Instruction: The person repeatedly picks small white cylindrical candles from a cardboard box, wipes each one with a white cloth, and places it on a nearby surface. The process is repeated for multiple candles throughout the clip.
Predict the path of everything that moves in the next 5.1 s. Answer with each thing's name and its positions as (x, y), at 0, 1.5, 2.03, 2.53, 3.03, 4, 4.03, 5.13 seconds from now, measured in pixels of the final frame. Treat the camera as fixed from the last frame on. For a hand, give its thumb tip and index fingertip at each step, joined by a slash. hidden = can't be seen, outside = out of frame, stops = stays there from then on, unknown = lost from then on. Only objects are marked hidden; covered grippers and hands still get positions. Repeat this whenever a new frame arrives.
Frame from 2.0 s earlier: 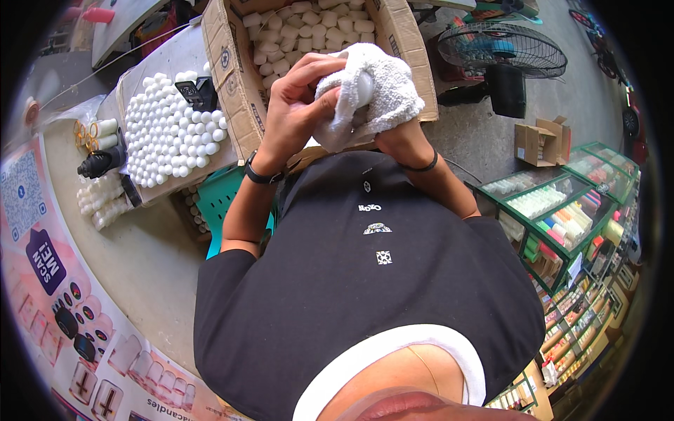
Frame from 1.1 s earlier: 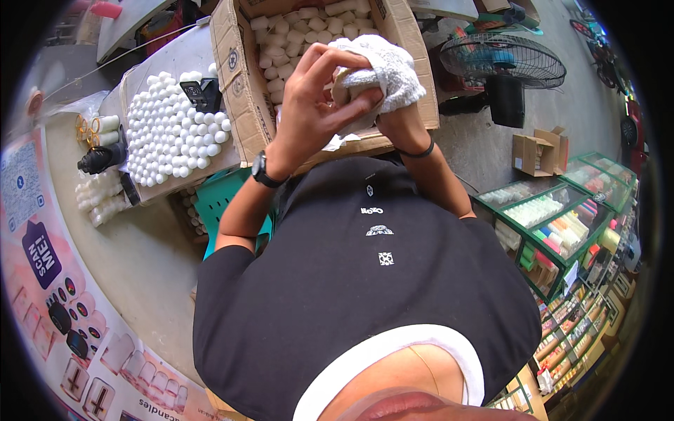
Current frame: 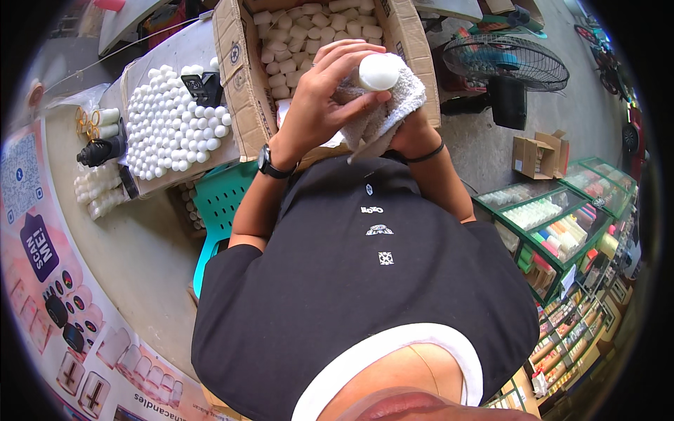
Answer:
white terry cloth: (388, 107) (373, 101) (360, 66) (349, 47) (411, 35) (355, 97) (355, 98) (349, 107)
small white candle: (378, 72) (326, 84) (209, 118) (169, 187) (163, 174) hidden hidden hidden
left hand: (384, 93)/(382, 55) (345, 100)/(315, 63) (208, 116)/(214, 105) (168, 177)/(170, 183) (163, 169)/(166, 176) (335, 40)/(328, 30) (334, 40)/(327, 29) (297, 56)/(310, 66)
right hand: (392, 64)/(356, 62) (352, 96)/(353, 79) (392, 43)/(362, 38) (396, 32)/(357, 22) (460, 50)/(451, 26) (323, 99)/(334, 82) (323, 99)/(334, 83) (326, 94)/(327, 65)

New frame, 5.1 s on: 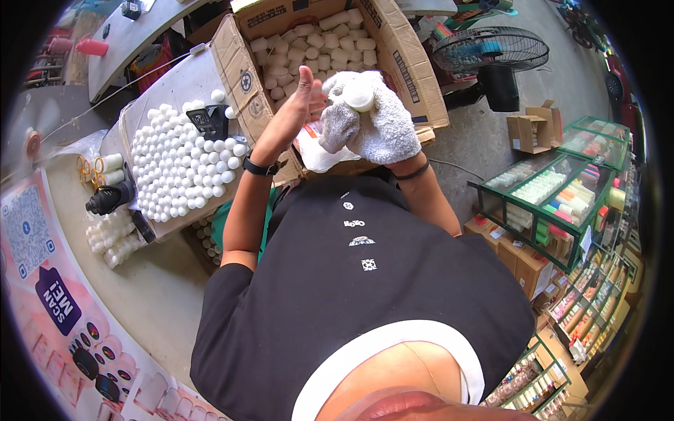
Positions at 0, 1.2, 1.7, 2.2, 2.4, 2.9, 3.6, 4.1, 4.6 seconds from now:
white terry cloth: (375, 121) (346, 98) (317, 90) (321, 87) (338, 88) (342, 95) (364, 107) (375, 96) (329, 96)
small white candle: (359, 96) hidden hidden hidden hidden (356, 69) (336, 77) (336, 86) hidden
left hand: (316, 78)/(324, 86) (336, 102)/(333, 74) (292, 72)/(309, 65) (299, 61)/(312, 59) (284, 46)/(309, 57) (289, 67)/(289, 53) (352, 94)/(328, 61) (344, 97)/(335, 68) (282, 67)/(321, 64)
right hand: (353, 111)/(346, 84) (325, 117)/(338, 82) (299, 104)/(306, 97) (308, 95)/(314, 85) (306, 96)/(308, 68) (335, 102)/(340, 57) (348, 86)/(346, 63) (339, 94)/(342, 63) (312, 98)/(314, 71)

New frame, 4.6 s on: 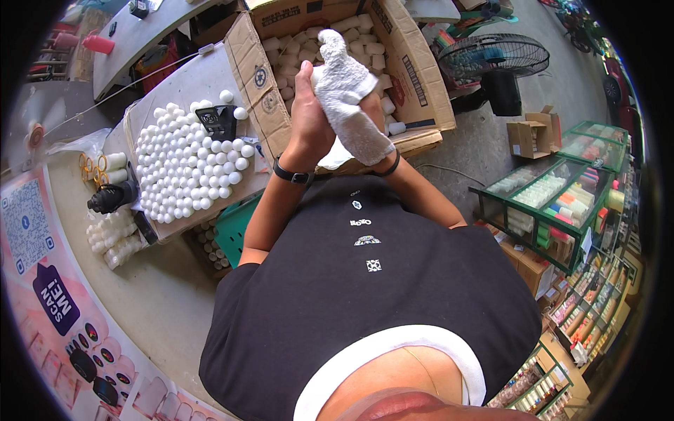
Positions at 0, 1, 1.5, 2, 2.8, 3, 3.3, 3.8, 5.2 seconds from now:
white terry cloth: (348, 95) (383, 77) (395, 76) (393, 92) (385, 103) (390, 102) (389, 102) (401, 83) (395, 65)
small white candle: hidden hidden (362, 97) (338, 89) (349, 106) (359, 106) (350, 106) (189, 79) hidden
left hand: (302, 64)/(339, 64) (363, 90)/(372, 109) (349, 93)/(371, 86) (351, 111)/(339, 81) (365, 126)/(349, 88) (370, 126)/(353, 86) (371, 127)/(348, 86) (196, 77)/(184, 72) (200, 66)/(194, 58)
right hand: (331, 96)/(333, 70) (414, 68)/(372, 53) (408, 68)/(389, 51) (363, 99)/(370, 53) (388, 86)/(376, 70) (393, 88)/(378, 72) (396, 88)/(378, 67) (380, 87)/(390, 56) (384, 76)/(389, 53)

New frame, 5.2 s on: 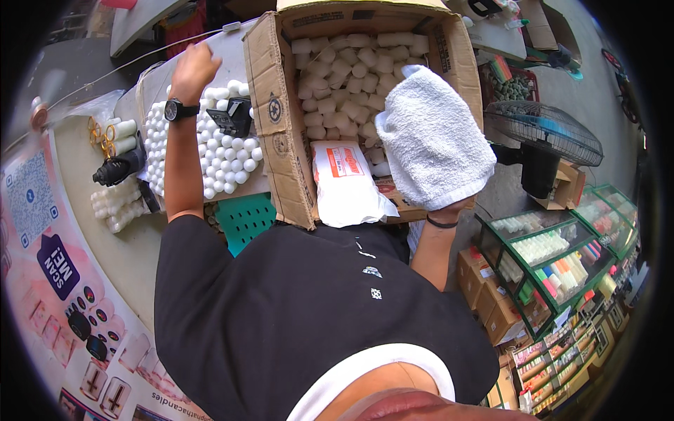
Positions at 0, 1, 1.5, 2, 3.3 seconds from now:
white terry cloth: (434, 139) (432, 158) (423, 162) (414, 174) (410, 197)
small black device: (232, 116) (237, 43) (234, 47) (230, 52) (230, 52)
left hand: (215, 62)/(210, 50) (228, 37)/(227, 26) outside (399, 63)/(382, 58) (337, 139)/(373, 133)
right hand: (416, 148)/(433, 122) (424, 162)/(444, 132) (438, 158)/(416, 125) (414, 175)/(412, 140) (389, 230)/(419, 193)

